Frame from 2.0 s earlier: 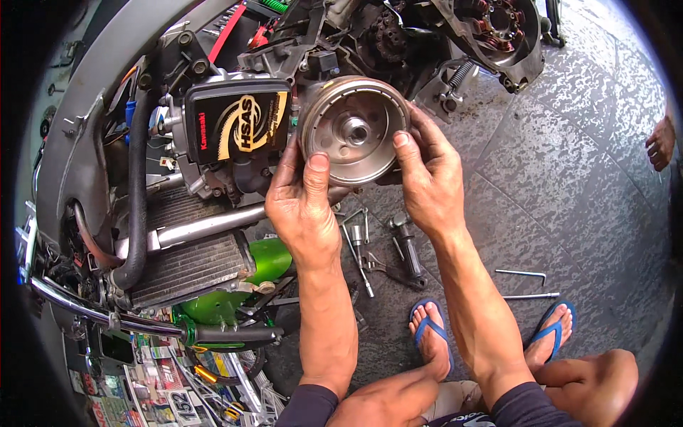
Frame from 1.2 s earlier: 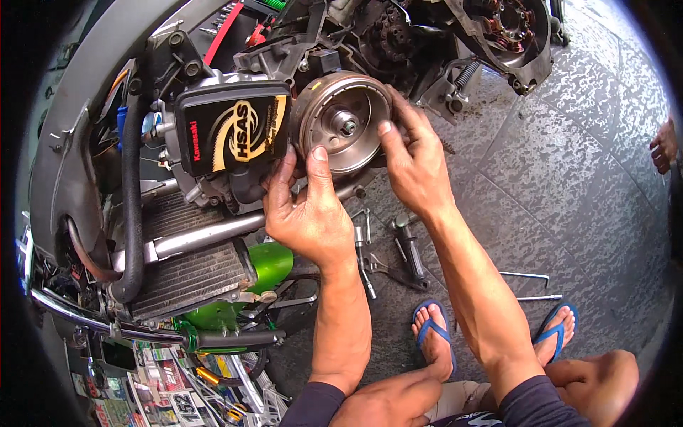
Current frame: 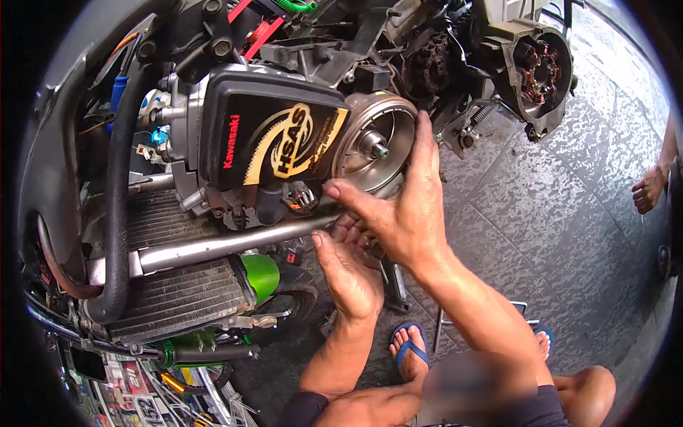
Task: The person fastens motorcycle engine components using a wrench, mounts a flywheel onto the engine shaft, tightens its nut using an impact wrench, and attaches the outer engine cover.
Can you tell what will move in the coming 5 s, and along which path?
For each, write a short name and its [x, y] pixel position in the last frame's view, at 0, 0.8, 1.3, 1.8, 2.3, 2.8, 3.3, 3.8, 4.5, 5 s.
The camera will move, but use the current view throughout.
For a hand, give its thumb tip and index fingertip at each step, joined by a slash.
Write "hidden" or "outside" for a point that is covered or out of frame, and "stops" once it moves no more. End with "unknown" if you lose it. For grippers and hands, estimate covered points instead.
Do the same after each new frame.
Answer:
left hand: [307, 236]/[357, 208] [331, 171]/[378, 143] [326, 177]/[375, 137] unknown
right hand: [341, 185]/[435, 112] [390, 177]/[420, 121] [387, 151]/[409, 161] [387, 152]/[408, 160] [385, 152]/[408, 162] [385, 153]/[407, 161] [385, 152]/[406, 161] [389, 155]/[411, 163] [426, 201]/[438, 193] [464, 281]/[460, 272]

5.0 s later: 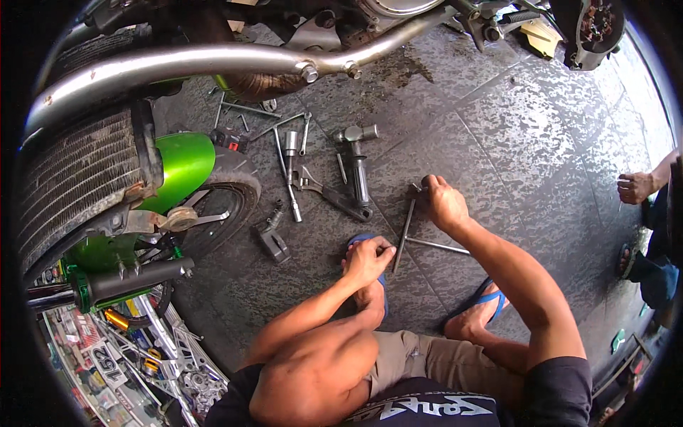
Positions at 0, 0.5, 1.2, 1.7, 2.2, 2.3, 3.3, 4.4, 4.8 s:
left hand: [394, 250]/[389, 252] [416, 240]/[415, 235] [391, 222]/[391, 216] [344, 173]/[345, 168] [506, 215]/[506, 206] [530, 226]/[529, 217] [505, 235]/[511, 219] [383, 36]/[372, 26] [392, 105]/[387, 97]
right hand: [434, 196]/[430, 185] [424, 190]/[426, 184] [406, 168]/[408, 159] [526, 134]/[518, 128] [445, 166]/[440, 177] [436, 164]/[431, 180] [453, 156]/[442, 154] [515, 167]/[505, 162] [517, 164]/[507, 180]

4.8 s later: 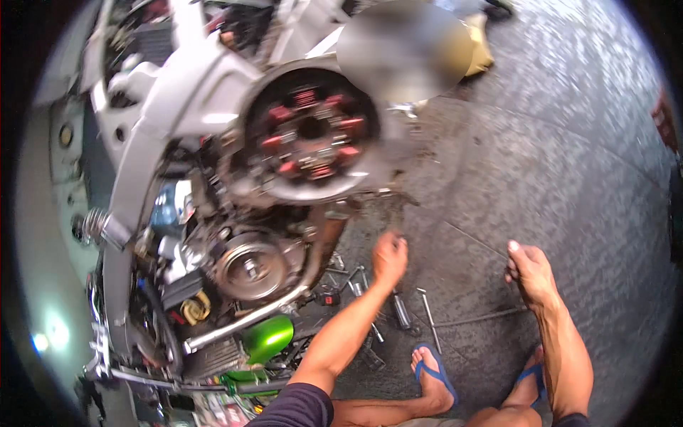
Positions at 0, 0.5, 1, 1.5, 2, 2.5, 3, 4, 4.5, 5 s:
small steel flywheel nut: hidden hidden hidden hidden hidden [387, 289] [253, 294] [250, 282] [252, 277] [256, 273]
left hand: [399, 241]/[394, 236] [415, 358]/[415, 354] [410, 357]/[411, 355] [405, 369]/[408, 369] [402, 371]/[404, 371] [391, 341]/[394, 337] [416, 330]/[420, 324] [420, 348]/[423, 346] stops
right hand: [505, 245]/[504, 265] [478, 241]/[486, 251] [466, 223]/[476, 212] [454, 194]/[458, 188] [413, 149]/[415, 147] [390, 279]/[405, 276] [276, 278]/[277, 261] [256, 250]/[287, 268] [256, 252]/[284, 253] [304, 276]/[278, 250]

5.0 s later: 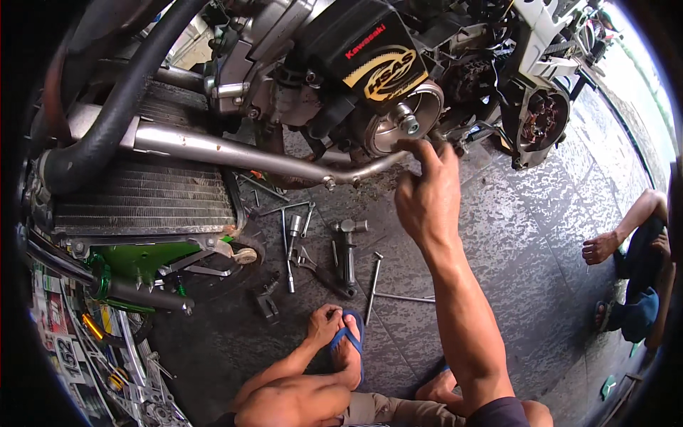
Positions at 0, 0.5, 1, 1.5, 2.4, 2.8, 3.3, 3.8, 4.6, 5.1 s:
small steel flywheel nut: [410, 125] [411, 120] [404, 114] [408, 110] [412, 120] stops
cordless impact wrench with socket: [245, 215] [245, 215] [245, 215] [245, 215] [245, 215] [245, 215] [235, 202] [313, 172] [427, 271] [428, 289]
left hand: [342, 311]/[341, 309] [358, 282]/[361, 282] [364, 114]/[400, 109] [366, 135]/[409, 138] [296, 219]/[292, 218] [228, 203]/[222, 194] [201, 195]/[197, 186] [282, 181]/[273, 167] [443, 269]/[444, 282] [436, 274]/[452, 289]
right hand: [423, 169]/[427, 129] [407, 132]/[431, 123] [411, 122]/[429, 130] [420, 119]/[424, 119] [437, 266]/[441, 264] [530, 329]/[537, 323] outside [496, 418]/[502, 417] [417, 341]/[457, 289] [442, 337]/[441, 284]

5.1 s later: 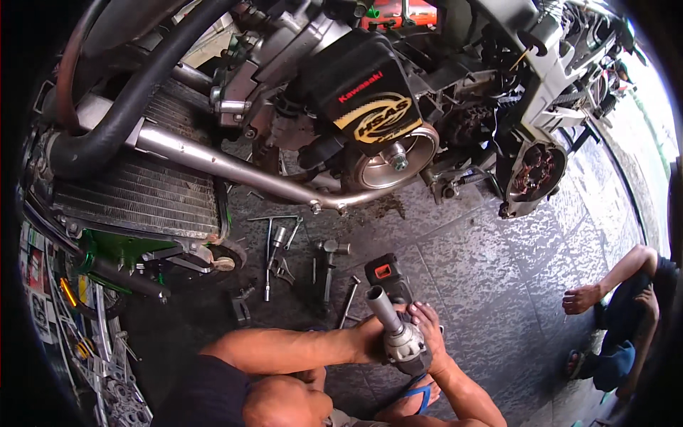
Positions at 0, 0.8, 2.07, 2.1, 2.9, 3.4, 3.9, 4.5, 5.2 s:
round metal flywheel: [395, 158] [395, 158] [395, 158] [395, 158] [395, 158] [395, 158] [396, 164] [390, 174] [392, 156]
cordless impact wrench with socket: [397, 318] [418, 327] [447, 265] [448, 266] [445, 265] [451, 265] [452, 270] [454, 277] [435, 275]
left hand: [406, 306]/[420, 322] [402, 333]/[408, 329] [406, 173]/[441, 201] [406, 173]/[442, 202] [411, 176]/[432, 202] [357, 159]/[400, 173] [360, 165]/[409, 166] [349, 169]/[401, 165] [331, 161]/[395, 161]
right hand: [403, 366]/[410, 316] [415, 316]/[413, 303] [418, 288]/[412, 276] [420, 287]/[413, 275] [421, 285]/[418, 275] [422, 284]/[419, 265] [432, 286]/[429, 252] [434, 295]/[417, 261] [408, 288]/[409, 247]

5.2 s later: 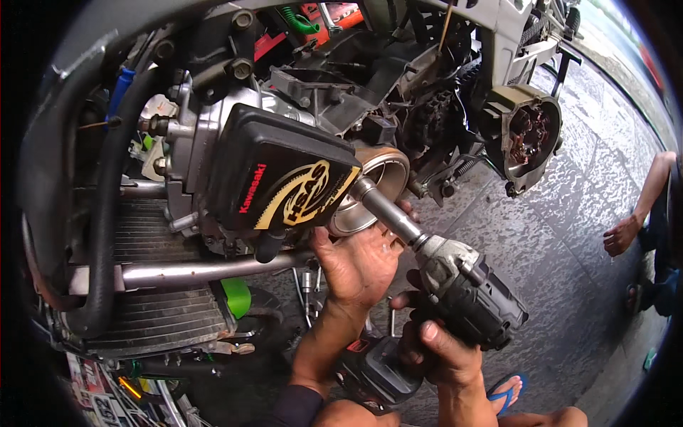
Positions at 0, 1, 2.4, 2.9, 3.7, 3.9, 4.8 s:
cordless impact wrench with socket: [454, 294] [440, 305] [434, 308] [433, 312] [435, 299] [433, 299] [426, 301]
left hand: [307, 221]/[377, 187] [289, 216]/[366, 192] [285, 219]/[373, 193] [299, 217]/[374, 191] [329, 292]/[371, 290] [366, 365]/[360, 335] [364, 357]/[355, 340]
right hand: [421, 327]/[418, 276] [405, 335]/[397, 294] [395, 349]/[385, 306] [388, 340]/[377, 300] [399, 333]/[396, 296] [398, 333]/[394, 302] [393, 330]/[386, 335]

